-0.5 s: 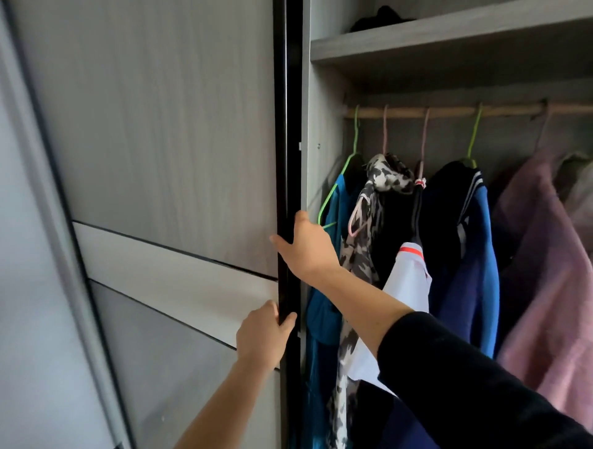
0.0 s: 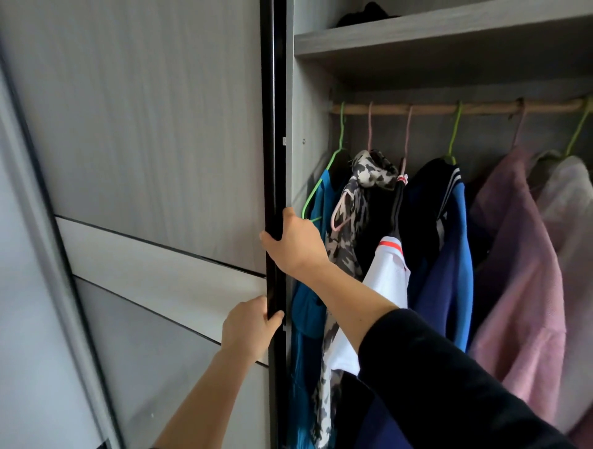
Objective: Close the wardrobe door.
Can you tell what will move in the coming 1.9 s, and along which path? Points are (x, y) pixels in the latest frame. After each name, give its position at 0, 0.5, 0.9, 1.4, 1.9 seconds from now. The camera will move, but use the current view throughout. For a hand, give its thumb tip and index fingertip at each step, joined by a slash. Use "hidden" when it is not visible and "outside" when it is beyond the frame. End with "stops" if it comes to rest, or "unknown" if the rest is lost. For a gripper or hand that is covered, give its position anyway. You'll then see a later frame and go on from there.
gray sliding wardrobe door: (158, 246) (218, 265) (308, 294) (465, 339) outside
left hand: (280, 307)/(264, 319) (358, 337)/(345, 351) (485, 376)/(469, 395) outside outside
right hand: (264, 229)/(280, 223) (351, 245)/(372, 244) (493, 273)/(530, 274) outside outside

